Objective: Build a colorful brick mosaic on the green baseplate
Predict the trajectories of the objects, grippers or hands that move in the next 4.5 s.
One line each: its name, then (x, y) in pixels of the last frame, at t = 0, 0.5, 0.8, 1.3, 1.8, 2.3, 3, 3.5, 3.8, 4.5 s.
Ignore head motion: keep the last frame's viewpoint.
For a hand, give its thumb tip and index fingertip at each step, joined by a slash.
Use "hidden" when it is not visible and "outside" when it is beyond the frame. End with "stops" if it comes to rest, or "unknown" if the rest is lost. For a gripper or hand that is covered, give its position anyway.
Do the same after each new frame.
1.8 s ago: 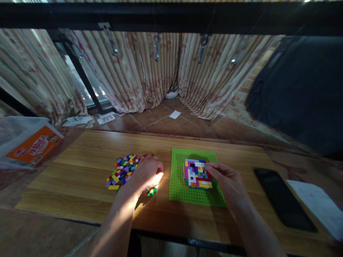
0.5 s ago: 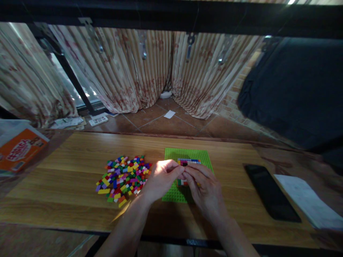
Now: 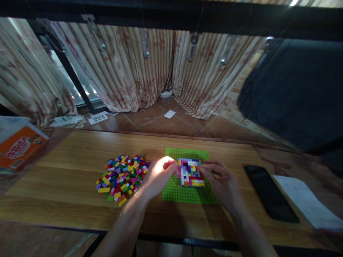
small red brick: hidden hidden hidden hidden hidden (183, 167) (199, 165) (199, 169) stops
left hand: (177, 165)/(177, 171) (178, 166)/(178, 173) (177, 167)/(177, 173) (146, 167)/(152, 166) (150, 165)/(152, 169) (183, 172)/(186, 165) (182, 169)/(185, 166) (178, 165)/(180, 164) (178, 166)/(181, 165) (178, 167)/(183, 167)
right hand: (201, 168)/(199, 169) (197, 169)/(199, 168) (196, 169)/(200, 167) (201, 165)/(200, 165) (200, 165)/(199, 166) (191, 171)/(187, 165) (202, 168)/(198, 166) (201, 172)/(198, 171) (201, 171)/(198, 168) (199, 167)/(201, 166)

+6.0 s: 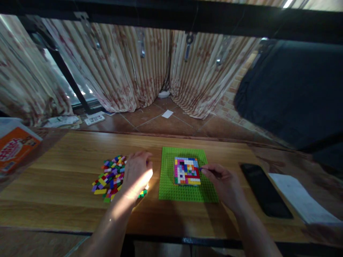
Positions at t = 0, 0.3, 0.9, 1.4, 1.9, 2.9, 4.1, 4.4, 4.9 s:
small dark blue brick: hidden hidden (158, 163) (180, 166) (194, 168) (190, 170) (190, 169) hidden hidden
left hand: (150, 162)/(153, 157) (147, 163)/(148, 164) (157, 163)/(161, 163) (177, 169)/(181, 166) (176, 166)/(181, 165) (173, 167)/(178, 167) (151, 170)/(154, 174) (180, 173)/(182, 172) (190, 171)/(188, 171)
right hand: (204, 170)/(201, 169) (199, 169)/(197, 169) (197, 169)/(200, 170) (192, 171)/(189, 168) (195, 170)/(193, 170) (190, 170)/(190, 172) (198, 167)/(196, 166) (186, 175)/(182, 170) (189, 174)/(188, 171)

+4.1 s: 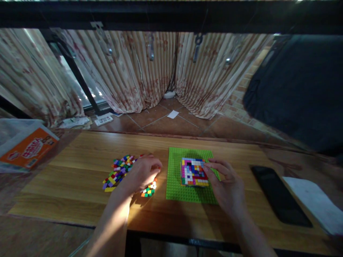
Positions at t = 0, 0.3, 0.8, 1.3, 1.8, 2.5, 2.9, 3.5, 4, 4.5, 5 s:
small orange brick: hidden (189, 172) (195, 170) (195, 172) (199, 171) (199, 170) (199, 170) (200, 168) (197, 168) stops
left hand: (159, 170)/(161, 173) (188, 173)/(190, 172) (198, 172)/(196, 172) (196, 172)/(195, 172) (186, 168)/(185, 169) (186, 170)/(188, 173) (186, 171)/(189, 173) (186, 171)/(189, 173) (184, 170)/(188, 173) (153, 152)/(154, 150) (153, 153)/(154, 153)
right hand: (206, 168)/(203, 167) (194, 175)/(190, 171) (197, 174)/(196, 171) (197, 175)/(196, 171) (202, 174)/(198, 173) (202, 172)/(198, 171) (200, 170)/(200, 169) (202, 166)/(204, 164) (199, 168)/(201, 165) (172, 190)/(166, 188) (153, 197)/(149, 198)

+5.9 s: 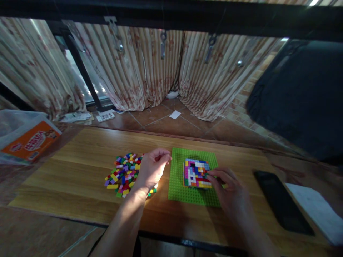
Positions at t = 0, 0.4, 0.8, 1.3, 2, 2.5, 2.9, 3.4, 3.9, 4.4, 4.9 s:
small green brick: hidden hidden hidden hidden (153, 190) (157, 190) (202, 175) (207, 174) stops
left hand: (170, 157)/(172, 157) (171, 157)/(172, 158) (170, 157)/(171, 158) (166, 155)/(168, 156) (163, 155)/(166, 154) (163, 155)/(166, 155) (165, 156)/(168, 156) (169, 157)/(171, 158) (168, 157)/(170, 158) stops
right hand: (210, 176)/(207, 176) (207, 175)/(204, 176) (207, 175)/(204, 177) (195, 183)/(191, 182) (155, 194)/(152, 194) (160, 193)/(156, 195) (205, 179)/(204, 177) (209, 175)/(208, 174) (207, 175)/(209, 174) (208, 175)/(210, 174) (194, 178)/(193, 179)

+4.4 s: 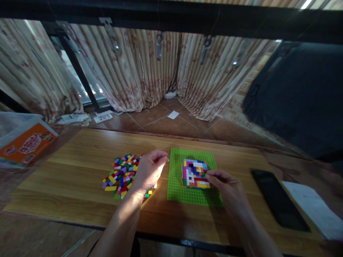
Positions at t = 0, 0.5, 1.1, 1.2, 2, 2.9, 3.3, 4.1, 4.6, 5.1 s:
small pale pink brick: hidden hidden (156, 184) (156, 184) (165, 183) (208, 174) (210, 172) (207, 173) stops
left hand: (166, 158)/(169, 159) (164, 157)/(166, 157) (158, 155)/(161, 155) (158, 155)/(161, 155) (160, 156)/(163, 156) (166, 159)/(168, 161) (165, 160)/(170, 161) (168, 163)/(171, 163) (165, 161)/(168, 163) (157, 157)/(160, 158)
right hand: (206, 174)/(208, 174) (193, 178)/(191, 179) (158, 188)/(154, 187) (157, 187)/(155, 186) (168, 186)/(163, 185) (208, 175)/(208, 174) (210, 174)/(209, 172) (207, 173)/(208, 171) (217, 165)/(214, 168) (164, 189)/(154, 189)

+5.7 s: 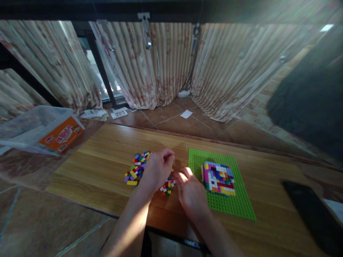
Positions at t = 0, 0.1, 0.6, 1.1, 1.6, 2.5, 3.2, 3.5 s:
small green brick: hidden (174, 176) (190, 168) (221, 165) (213, 168) (214, 170) hidden hidden
left hand: (172, 157)/(176, 158) (172, 158)/(176, 158) (192, 172)/(197, 170) (194, 161)/(194, 161) (197, 166)/(199, 168) (198, 168)/(200, 169) (200, 168)/(205, 166) (205, 170)/(211, 167)
right hand: (179, 179)/(173, 180) (179, 178)/(174, 181) (196, 173)/(191, 173) (225, 170)/(220, 162) (219, 172)/(213, 168) (219, 170)/(215, 167) (213, 172)/(209, 166) (211, 171)/(206, 166)

